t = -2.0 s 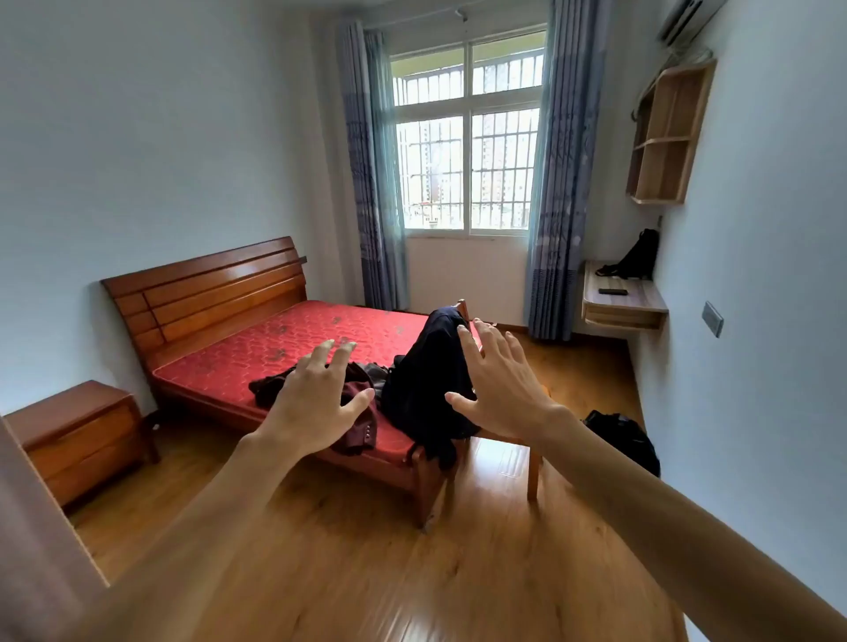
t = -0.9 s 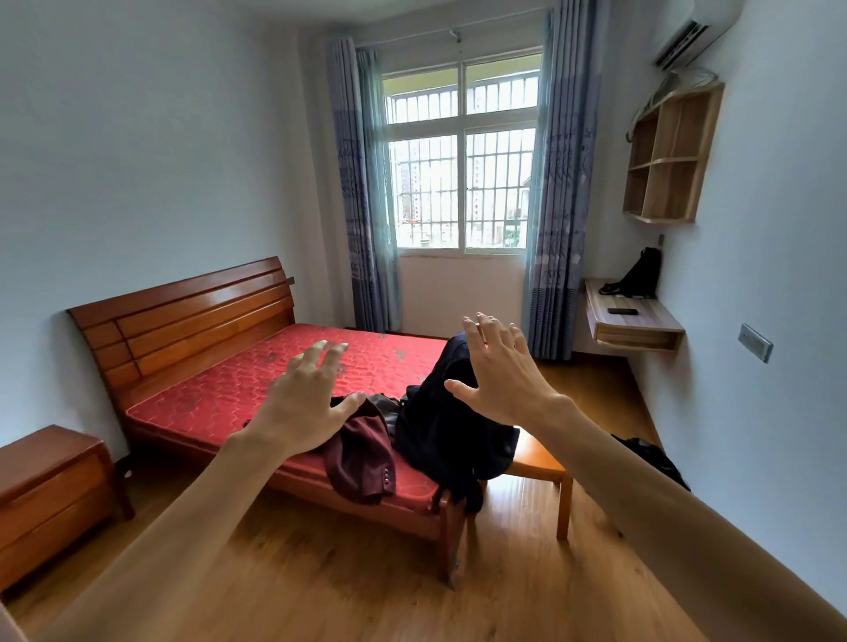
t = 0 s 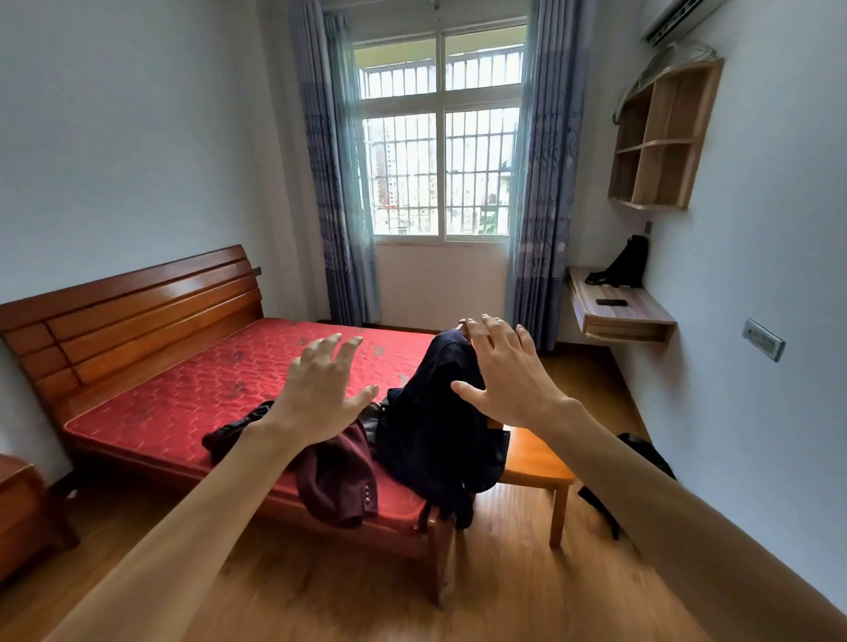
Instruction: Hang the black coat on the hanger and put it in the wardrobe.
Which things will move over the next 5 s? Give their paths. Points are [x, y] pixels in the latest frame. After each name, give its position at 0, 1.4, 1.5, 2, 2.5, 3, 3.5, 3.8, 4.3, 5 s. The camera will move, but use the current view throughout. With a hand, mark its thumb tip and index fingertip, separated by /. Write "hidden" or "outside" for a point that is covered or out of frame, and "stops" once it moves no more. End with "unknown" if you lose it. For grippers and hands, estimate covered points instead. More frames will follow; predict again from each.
black coat: [439, 426] [439, 426] [439, 426] [439, 426] [439, 426] [439, 426] [439, 426] [439, 426] [448, 419] [472, 399]
left hand: [376, 386]/[355, 331] [367, 304]/[360, 281] [373, 309]/[367, 286] [407, 317]/[404, 298] [436, 319]/[431, 308] [436, 328]/[433, 324] [437, 360]/[431, 336] [437, 372]/[433, 349] [431, 362]/[426, 344] [436, 328]/[432, 325]
right hand: [451, 379]/[469, 317] [424, 304]/[434, 277] [433, 307]/[443, 282] [466, 316]/[477, 296] [477, 318]/[483, 304] [459, 331]/[464, 325] [438, 363]/[446, 333] [443, 359]/[446, 334] [448, 350]/[445, 341] [472, 323]/[470, 314]

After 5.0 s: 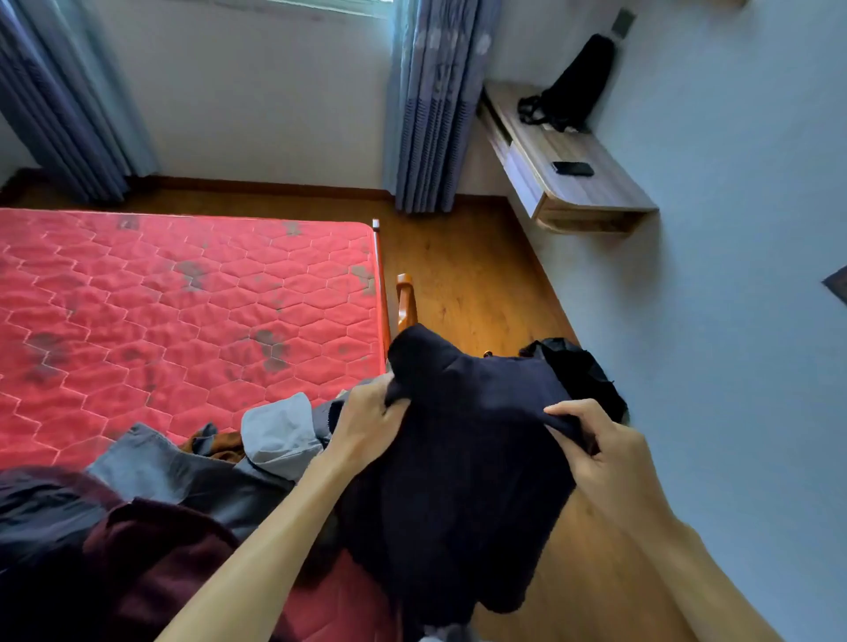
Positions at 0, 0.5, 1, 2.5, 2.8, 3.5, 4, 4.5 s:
black coat: [463, 470] [461, 505] [457, 549] outside outside hidden hidden hidden
left hand: [399, 395]/[397, 409] [522, 439]/[511, 436] [452, 557]/[504, 548] unknown
right hand: [547, 436]/[546, 415] [528, 431]/[513, 408] [563, 555]/[530, 558] unknown

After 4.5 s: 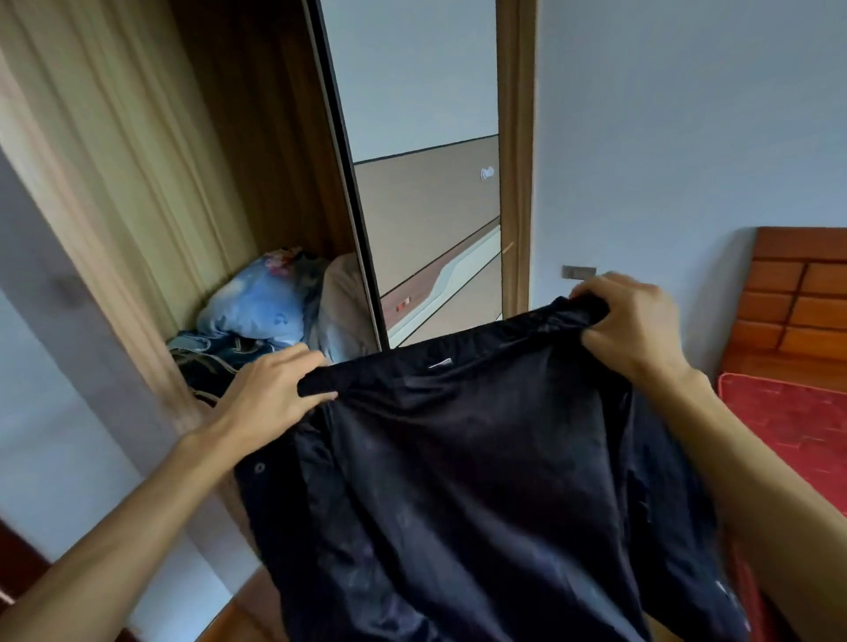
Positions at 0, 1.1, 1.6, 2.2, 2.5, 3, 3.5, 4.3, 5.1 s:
black coat: [470, 483] [290, 256] [211, 192] [134, 153] [137, 157] [195, 214] [304, 313] [466, 398] [562, 419]
blue wire hanger: hidden outside outside outside outside [217, 158] [384, 207] [594, 294] [679, 334]
left hand: [346, 402]/[322, 380] [242, 140]/[258, 188] [121, 70]/[128, 88] outside outside [117, 71]/[113, 82] [280, 199]/[277, 202] [431, 295]/[430, 296] [517, 312]/[523, 308]
right hand: [593, 326]/[571, 300] [239, 187]/[241, 183] outside/[98, 57] outside outside [131, 10]/[133, 15] [339, 115]/[337, 98] [576, 207]/[575, 175] [628, 253]/[612, 229]

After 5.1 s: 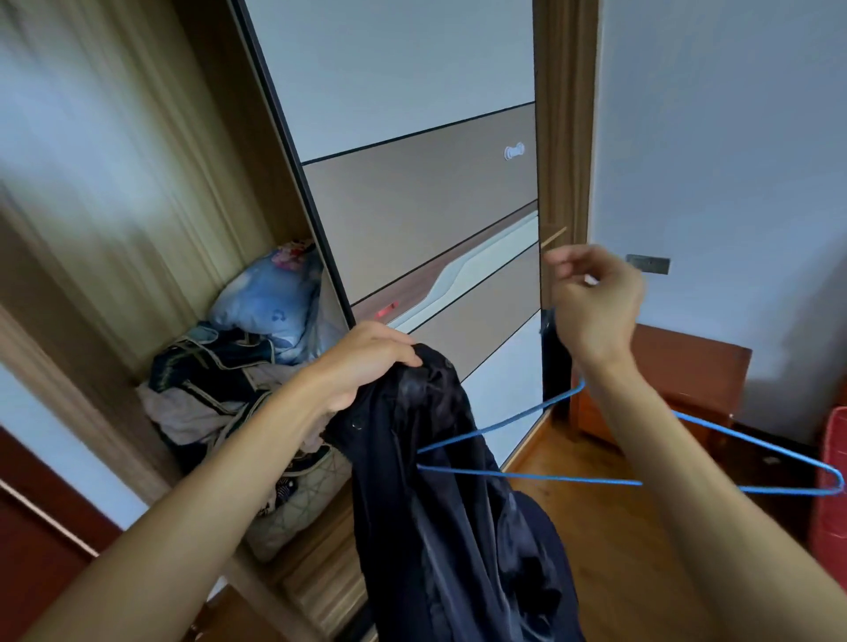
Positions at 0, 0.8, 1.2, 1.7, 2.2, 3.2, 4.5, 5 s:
black coat: [443, 510] [494, 495] [489, 538] [509, 554] [485, 533] [428, 507] [514, 478] [497, 461]
blue wire hanger: [602, 430] [642, 429] [598, 452] [627, 500] [576, 481] [427, 392] [447, 374] [440, 323]
left hand: [415, 363]/[429, 355] [494, 370]/[502, 361] [517, 419]/[513, 438] [556, 441]/[528, 431] [525, 389]/[512, 378] [380, 342]/[356, 348] [454, 344]/[394, 356] [458, 314]/[427, 334]
right hand: [574, 293]/[543, 261] [586, 286]/[573, 265] [505, 336]/[491, 315] [529, 335]/[521, 318] [535, 551]/[524, 540] [503, 453]/[503, 462] [552, 399]/[591, 392] [461, 354]/[481, 337]

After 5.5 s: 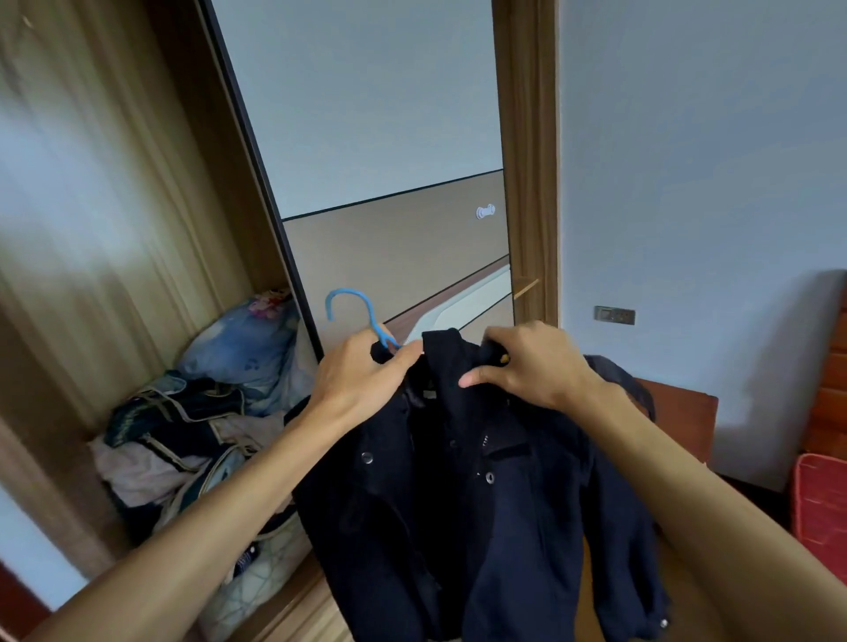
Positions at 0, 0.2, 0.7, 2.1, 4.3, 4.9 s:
black coat: [470, 490] [455, 481] [334, 397] outside [41, 199] [55, 194]
blue wire hanger: [384, 338] [402, 318] [278, 238] outside outside hidden
left hand: [415, 338]/[399, 359] [420, 328]/[411, 332] [266, 327]/[260, 304] outside [76, 311]/[49, 313] outside
right hand: [456, 377]/[495, 355] [425, 375]/[471, 363] [306, 252]/[292, 291] outside [123, 287]/[129, 295] [125, 339]/[121, 306]

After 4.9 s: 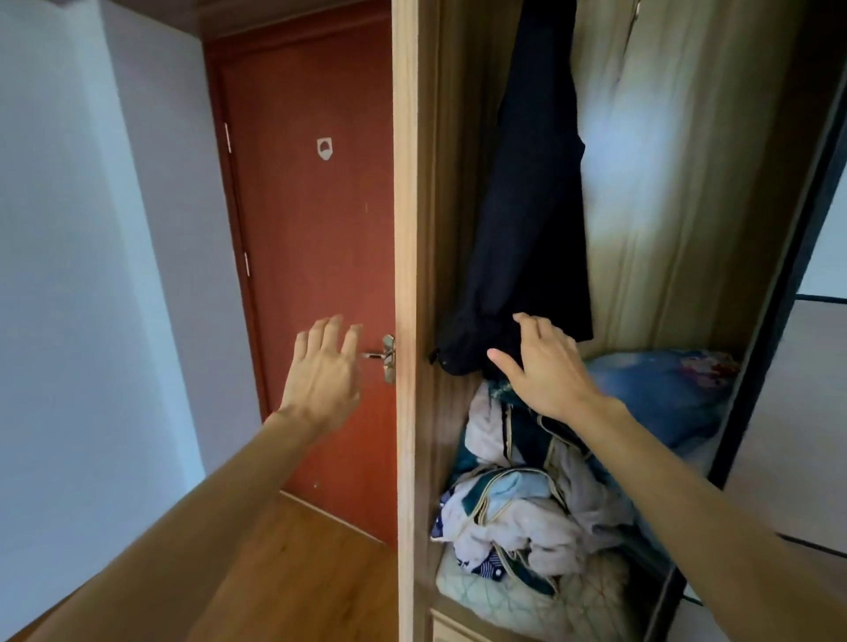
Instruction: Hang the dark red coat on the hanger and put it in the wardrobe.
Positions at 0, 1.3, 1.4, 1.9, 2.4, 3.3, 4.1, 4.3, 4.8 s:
right hand: [494, 349]/[520, 315] outside outside unknown

